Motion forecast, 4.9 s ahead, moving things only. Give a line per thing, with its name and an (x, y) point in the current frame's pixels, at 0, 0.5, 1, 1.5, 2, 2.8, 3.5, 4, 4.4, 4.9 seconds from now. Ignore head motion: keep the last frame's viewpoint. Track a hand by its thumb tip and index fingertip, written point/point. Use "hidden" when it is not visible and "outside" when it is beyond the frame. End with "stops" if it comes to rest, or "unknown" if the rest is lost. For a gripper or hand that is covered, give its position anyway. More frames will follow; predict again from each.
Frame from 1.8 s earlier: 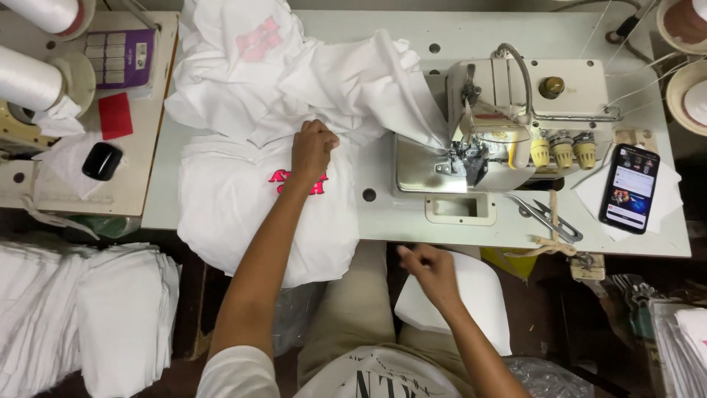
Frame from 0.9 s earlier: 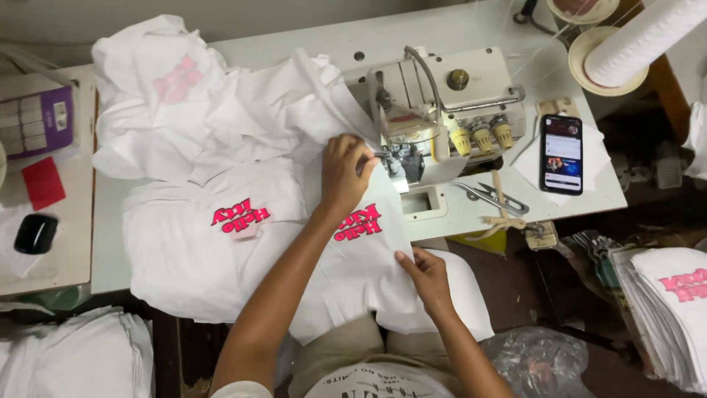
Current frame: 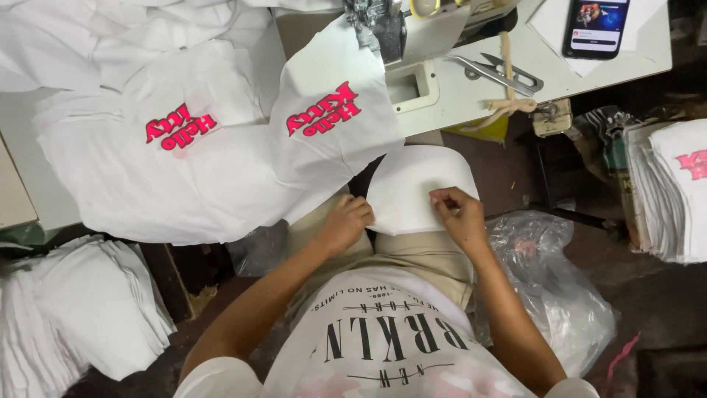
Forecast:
white Hello Kitty printed fabric panel: (309, 144) (309, 144) (309, 144) (312, 160) (283, 236) (215, 298) (301, 131) (303, 138) (318, 119) (272, 93)
plain white fabric piece: (418, 190) (431, 191) (328, 243) (337, 127) (298, 294) outside (339, 103) (347, 103) (340, 93) (306, 90)
left hand: (371, 220)/(368, 223) (409, 170)/(397, 164) (263, 57)/(257, 78) (351, 50)/(338, 48) (213, 221)/(204, 224) outside (349, 67)/(351, 59) (356, 74)/(360, 50) (318, 27)/(312, 7) (223, 82)/(187, 33)
right hand: (435, 202)/(431, 196) (471, 194)/(469, 185) (406, 228)/(407, 210) (383, 129)/(385, 124) (413, 230)/(414, 221) (421, 331)/(440, 318) (378, 103)/(380, 92) (390, 114)/(392, 110) (372, 124)/(378, 120) (364, 117)/(365, 115)

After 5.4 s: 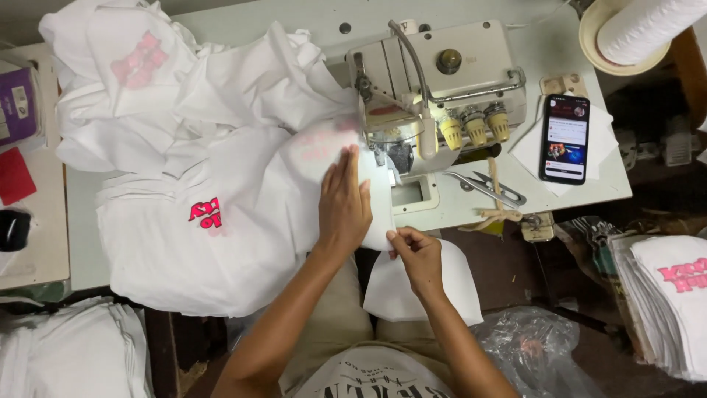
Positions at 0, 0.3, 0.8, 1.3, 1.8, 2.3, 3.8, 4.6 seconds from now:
white Hello Kitty printed fabric panel: (307, 177) (303, 150) (308, 136) (281, 88) (276, 103) (276, 103) hidden hidden
plain white fabric piece: (342, 182) (350, 161) (331, 133) (310, 106) (312, 113) (312, 113) hidden hidden
white Hello Kitty printed fabric panel: (188, 238) (188, 238) (188, 238) (188, 238) (195, 247) (196, 267) (321, 235) (321, 235)
plain white fabric piece: (414, 285) (414, 285) (414, 285) (414, 285) (414, 285) (414, 285) (422, 279) (430, 290)
left hand: (366, 180)/(355, 149) (359, 131)/(344, 99) (312, 120)/(286, 99) (237, 68)/(220, 40) (265, 191)/(233, 175) (148, 196)/(160, 208) (379, 303)/(375, 304) (399, 268)/(395, 265)
right hand: (388, 233)/(386, 236) (389, 186)/(390, 200) (413, 202)/(413, 224) (423, 246)/(426, 277) (325, 258)/(334, 266) (232, 267)/(233, 244) (437, 295)/(433, 290) (476, 293)/(473, 284)

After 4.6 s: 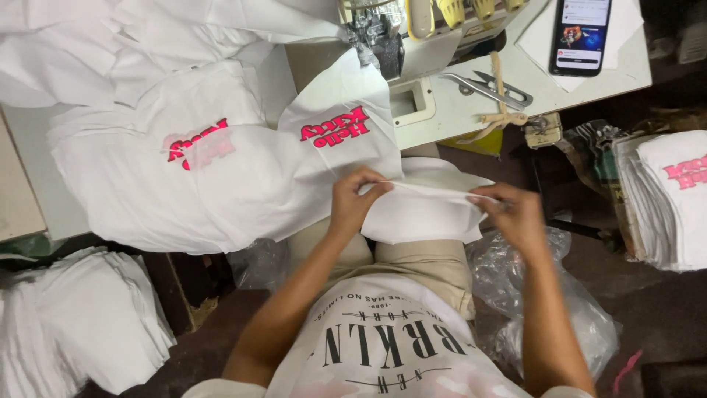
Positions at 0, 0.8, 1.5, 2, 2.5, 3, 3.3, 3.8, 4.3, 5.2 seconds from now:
white Hello Kitty printed fabric panel: (309, 160) (313, 180) (296, 254) (310, 216) (266, 239) (315, 164) (319, 150) (323, 127) (252, 106) (271, 49)
plain white fabric piece: (425, 205) (346, 165) (316, 274) (336, 238) (278, 282) (339, 119) (354, 116) (344, 106) (313, 101) (315, 44)
left hand: (391, 185)/(386, 182) (365, 75)/(343, 60) (156, 261)/(161, 277) (199, 207)/(189, 198) (31, 257)/(64, 259) (337, 51)/(326, 34) (363, 89)/(361, 63) (313, 35)/(297, 8) (289, 93)/(276, 60) outside
right hand: (474, 204)/(470, 196) (386, 154)/(390, 149) (430, 271)/(426, 252) (453, 215)/(462, 212) (443, 296)/(462, 292) (396, 149)/(409, 120) (386, 117)/(385, 113) (372, 122)/(378, 119) (367, 146)/(370, 148) (376, 78)/(381, 106)

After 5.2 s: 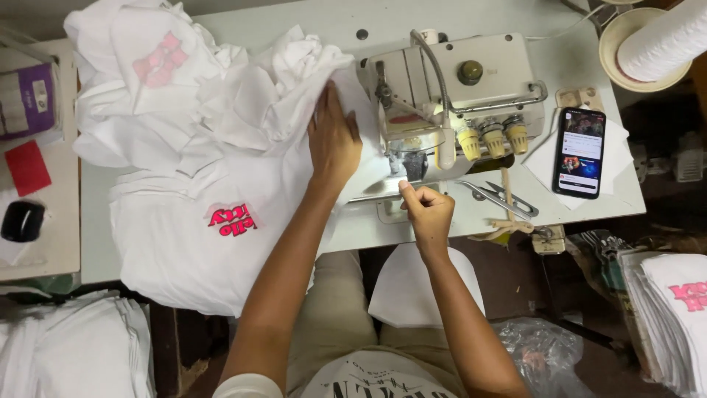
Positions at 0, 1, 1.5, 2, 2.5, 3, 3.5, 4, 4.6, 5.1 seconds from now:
white Hello Kitty printed fabric panel: (315, 149) (271, 113) (280, 137) (280, 137) (280, 137) hidden hidden hidden hidden hidden
plain white fabric piece: (353, 155) (311, 126) (325, 149) (325, 149) (325, 149) hidden hidden hidden hidden hidden
white Hello Kitty printed fabric panel: (199, 238) (199, 238) (208, 245) (199, 272) (305, 245) (327, 232) (327, 232) (327, 232) (327, 232) (323, 243)
plain white fabric piece: (418, 290) (418, 290) (418, 290) (418, 290) (418, 290) (423, 289) (425, 288) (444, 298) (358, 293) (370, 234)
left hand: (351, 116)/(331, 84) (247, 146)/(243, 156) (289, 189)/(277, 193) (194, 230)/(194, 240) (377, 196)/(376, 174) (392, 296)/(392, 293) (382, 309)/(378, 309) (414, 271)/(414, 271) (375, 187)/(365, 175) (389, 184)/(376, 181)
right hand: (401, 185)/(402, 208) (403, 272)/(411, 301) (281, 260)/(284, 233) (255, 291)/(248, 285) (390, 273)/(398, 288) (433, 276)/(431, 272) (429, 310)/(427, 299) (502, 302)/(499, 292) (383, 327)/(382, 320) (390, 242)/(394, 239)

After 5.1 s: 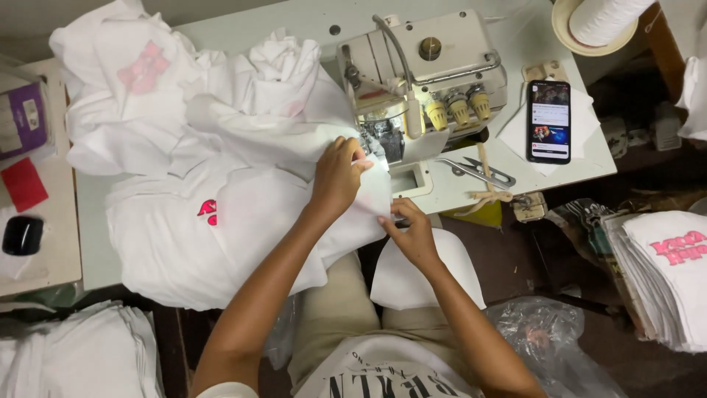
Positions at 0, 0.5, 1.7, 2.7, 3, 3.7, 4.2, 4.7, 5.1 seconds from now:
white Hello Kitty printed fabric panel: (315, 227) (307, 268) (313, 246) (339, 205) (335, 193) (299, 167) (294, 135) (292, 140) (271, 87)
plain white fabric piece: (356, 210) (335, 269) (342, 254) (360, 188) (354, 182) (342, 170) (334, 132) (328, 132) (311, 99)
left hand: (371, 164)/(358, 162) (290, 223)/(303, 228) (286, 128)/(287, 126) (346, 144)/(348, 134) (341, 220)/(307, 192) (354, 151)/(341, 124) (322, 91)/(307, 64) (293, 185)/(296, 174) (239, 78)/(220, 50)
right hand: (378, 220)/(382, 216) (394, 295)/(394, 285) (410, 297)/(423, 287) (382, 211)/(388, 205) (379, 182)/(385, 179) (381, 210)/(381, 214) (381, 175)/(382, 190) (441, 234)/(444, 254) (425, 242)/(429, 263)

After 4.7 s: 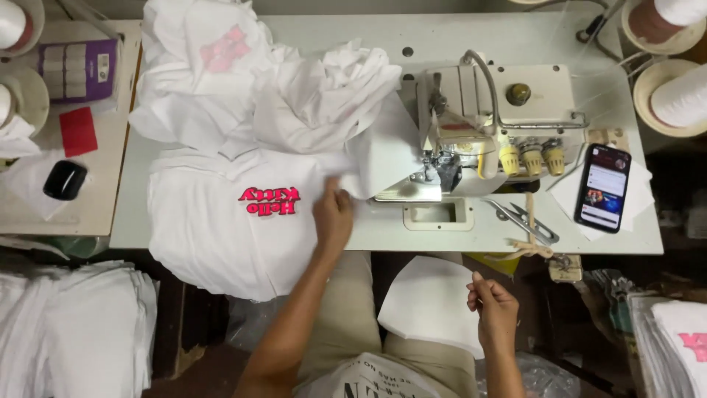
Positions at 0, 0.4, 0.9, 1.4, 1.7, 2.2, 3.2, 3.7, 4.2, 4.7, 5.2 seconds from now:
white Hello Kitty printed fabric panel: (348, 149) (343, 94) (344, 89) (344, 89) (344, 89) (344, 89) hidden hidden hidden hidden hidden
plain white fabric piece: (387, 149) (377, 115) (381, 118) (381, 118) (381, 118) (381, 118) hidden hidden hidden hidden hidden
white Hello Kitty printed fabric panel: (237, 221) (237, 221) (237, 227) (218, 247) (301, 251) (367, 247) (380, 239) (380, 239) (380, 239) (354, 242) (344, 264)
plain white fabric piece: (431, 304) (431, 304) (431, 304) (431, 304) (431, 304) (431, 304) (449, 303) (450, 304) (383, 319) (388, 250) (383, 265)
left hand: (339, 193)/(344, 183) (315, 79)/(304, 49) (313, 193)/(311, 192) (199, 221)/(198, 229) (372, 193)/(375, 188) (419, 192)/(413, 168) (392, 314)/(391, 309) (463, 285)/(454, 278) (336, 232)/(343, 238) (423, 182)/(407, 163) (398, 206)/(390, 204)
right hand: (475, 276)/(475, 297) (459, 280)/(459, 302) (381, 269)/(386, 279) (261, 274)/(256, 270) (367, 268)/(365, 264) (425, 265)/(423, 263) (418, 339)/(412, 320) (476, 321)/(492, 309) (421, 380)/(420, 382) (427, 255)/(432, 249) (420, 289)/(421, 283)

